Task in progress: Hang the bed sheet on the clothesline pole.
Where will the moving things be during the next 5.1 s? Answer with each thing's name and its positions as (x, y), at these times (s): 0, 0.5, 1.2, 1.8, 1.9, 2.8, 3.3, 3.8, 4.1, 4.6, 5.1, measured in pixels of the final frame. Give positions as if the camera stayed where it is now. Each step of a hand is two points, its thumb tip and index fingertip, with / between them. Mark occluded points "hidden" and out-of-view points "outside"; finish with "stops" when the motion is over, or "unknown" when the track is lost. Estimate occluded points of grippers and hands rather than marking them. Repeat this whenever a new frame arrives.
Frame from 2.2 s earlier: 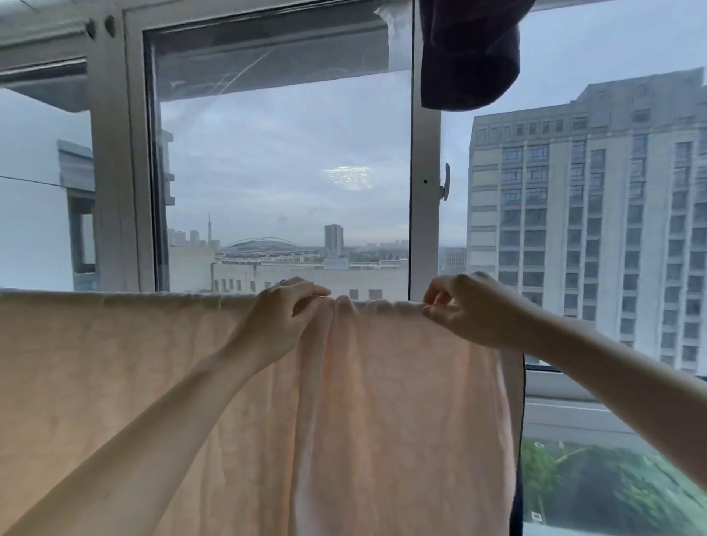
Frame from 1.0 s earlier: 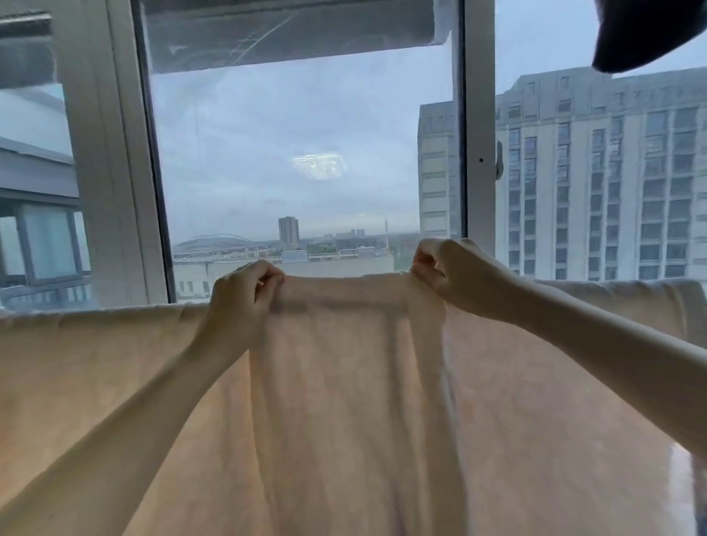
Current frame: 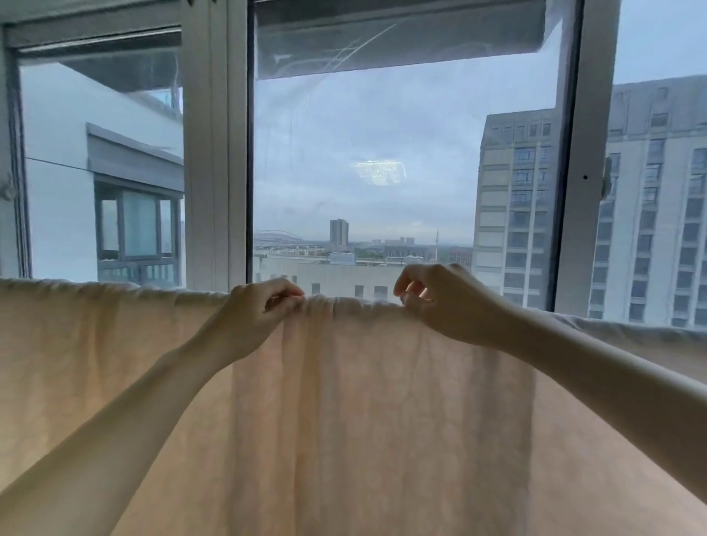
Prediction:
peach bed sheet: (348, 420) (223, 392) (129, 390) (97, 374) (85, 373) outside outside outside outside outside outside
left hand: (301, 297)/(309, 297) (200, 299)/(211, 292) (127, 279)/(144, 274) (72, 284)/(102, 283) (63, 283)/(96, 283) outside outside outside outside outside outside
right hand: (405, 292)/(396, 293) (252, 299)/(263, 295) (209, 279)/(212, 288) (105, 283)/(123, 274) (89, 284)/(114, 279) outside/(7, 268) outside outside outside outside outside

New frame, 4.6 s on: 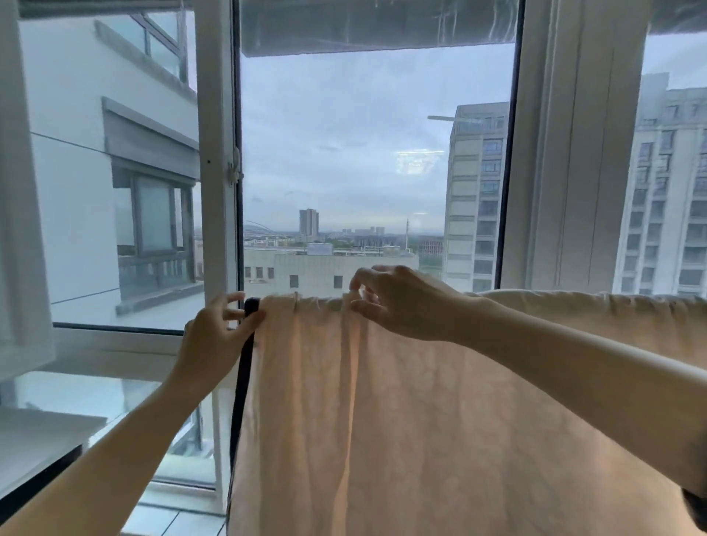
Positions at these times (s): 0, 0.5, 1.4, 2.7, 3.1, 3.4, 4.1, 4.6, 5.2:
peach bed sheet: (453, 420) (405, 416) (382, 411) (395, 411) (404, 412) (462, 422) (593, 407) (642, 416) outside
left hand: (266, 308)/(253, 296) (186, 287)/(182, 294) (249, 314)/(263, 315) (244, 320)/(246, 337) (257, 294)/(264, 290) (324, 298)/(325, 296) (511, 288)/(498, 305) (591, 294)/(566, 297) outside/(659, 307)
right hand: (349, 301)/(352, 288) (322, 278)/(322, 283) (338, 292)/(348, 298) (370, 296)/(372, 298) (400, 281)/(406, 289) (468, 293)/(467, 294) (604, 273)/(606, 280) outside outside

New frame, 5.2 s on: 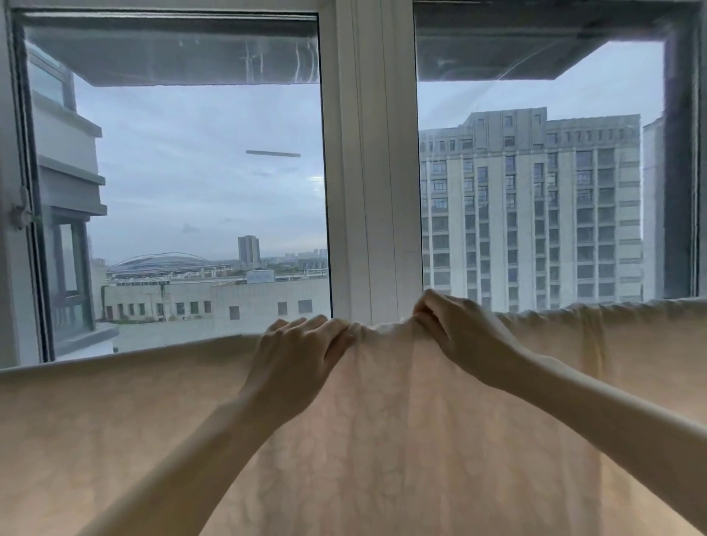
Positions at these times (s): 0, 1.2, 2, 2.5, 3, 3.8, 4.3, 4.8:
peach bed sheet: (365, 431) (572, 410) (623, 417) outside outside outside outside outside
left hand: (356, 329)/(349, 335) (506, 316)/(479, 329) (606, 313)/(570, 316) (656, 294)/(650, 301) outside/(697, 291) outside outside (653, 283)/(661, 288)
right hand: (414, 314)/(419, 321) (604, 281)/(599, 288) (692, 305)/(672, 295) outside outside outside outside outside

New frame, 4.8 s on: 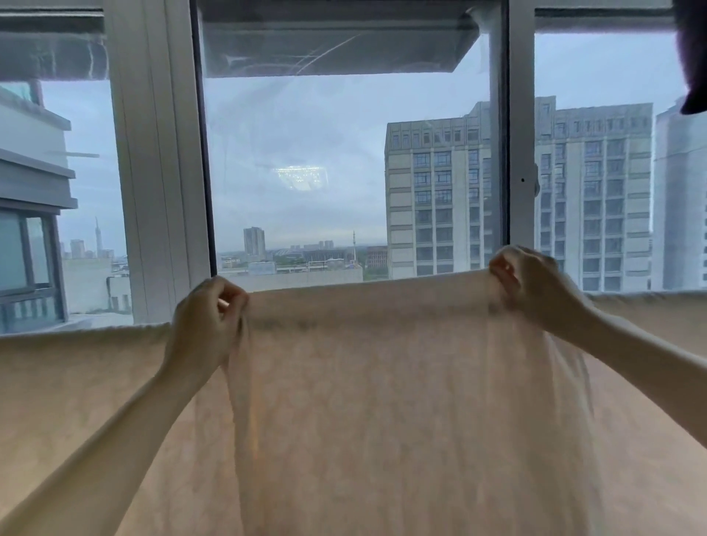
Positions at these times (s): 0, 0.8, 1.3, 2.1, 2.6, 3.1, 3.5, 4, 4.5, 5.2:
peach bed sheet: (353, 414) (491, 404) (587, 408) (645, 396) outside outside outside outside outside (597, 401)
left hand: (250, 297)/(251, 302) (480, 304)/(464, 300) (488, 293)/(491, 304) (653, 282)/(644, 289) outside outside outside outside outside (517, 295)/(527, 300)
right hand: (489, 273)/(487, 274) (564, 304)/(550, 294) (665, 263)/(648, 268) outside outside outside outside outside outside (621, 292)/(618, 305)

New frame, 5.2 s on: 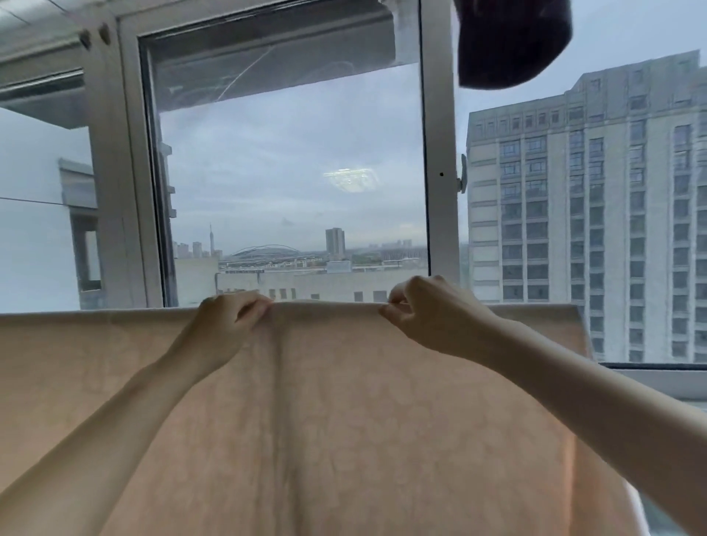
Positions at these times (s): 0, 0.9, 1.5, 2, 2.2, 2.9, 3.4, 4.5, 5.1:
peach bed sheet: (315, 420) (220, 450) (245, 432) (249, 405) (238, 403) (89, 403) outside outside outside
left hand: (269, 302)/(281, 308) (206, 354)/(210, 353) (193, 310)/(198, 303) (196, 302)/(200, 305) (189, 305)/(193, 307) (22, 320)/(41, 309) outside outside outside
right hand: (380, 303)/(395, 318) (281, 327)/(287, 328) (282, 308)/(289, 302) (308, 271)/(304, 273) (282, 285)/(284, 289) (111, 308)/(125, 295) (80, 319)/(89, 322) (62, 282)/(76, 287) (15, 307)/(26, 312)

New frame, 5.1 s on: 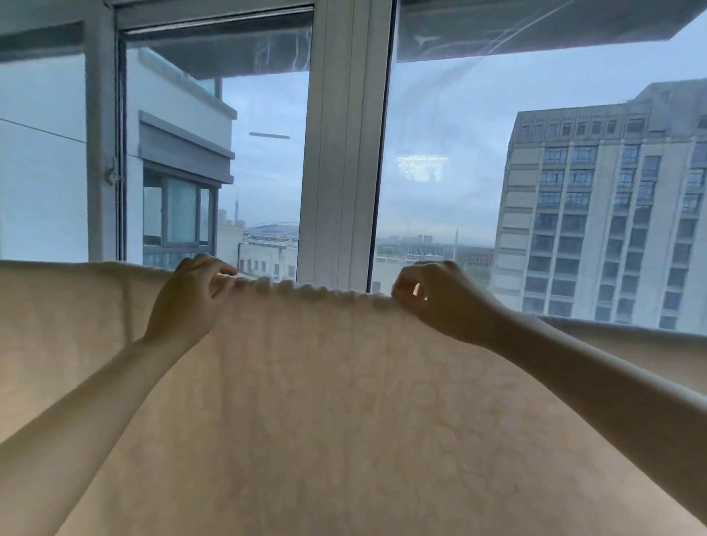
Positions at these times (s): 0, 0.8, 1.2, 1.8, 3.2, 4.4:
peach bed sheet: (342, 409) (166, 369) (124, 353) (131, 385) (48, 355) (54, 345)
left hand: (230, 278)/(233, 273) (99, 270)/(112, 259) (29, 233)/(41, 229) (47, 282)/(57, 275) outside (32, 264)/(49, 260)
right hand: (395, 289)/(397, 296) (212, 274)/(224, 280) (189, 230)/(197, 237) (192, 274)/(200, 265) (71, 263)/(80, 264) (104, 264)/(115, 262)

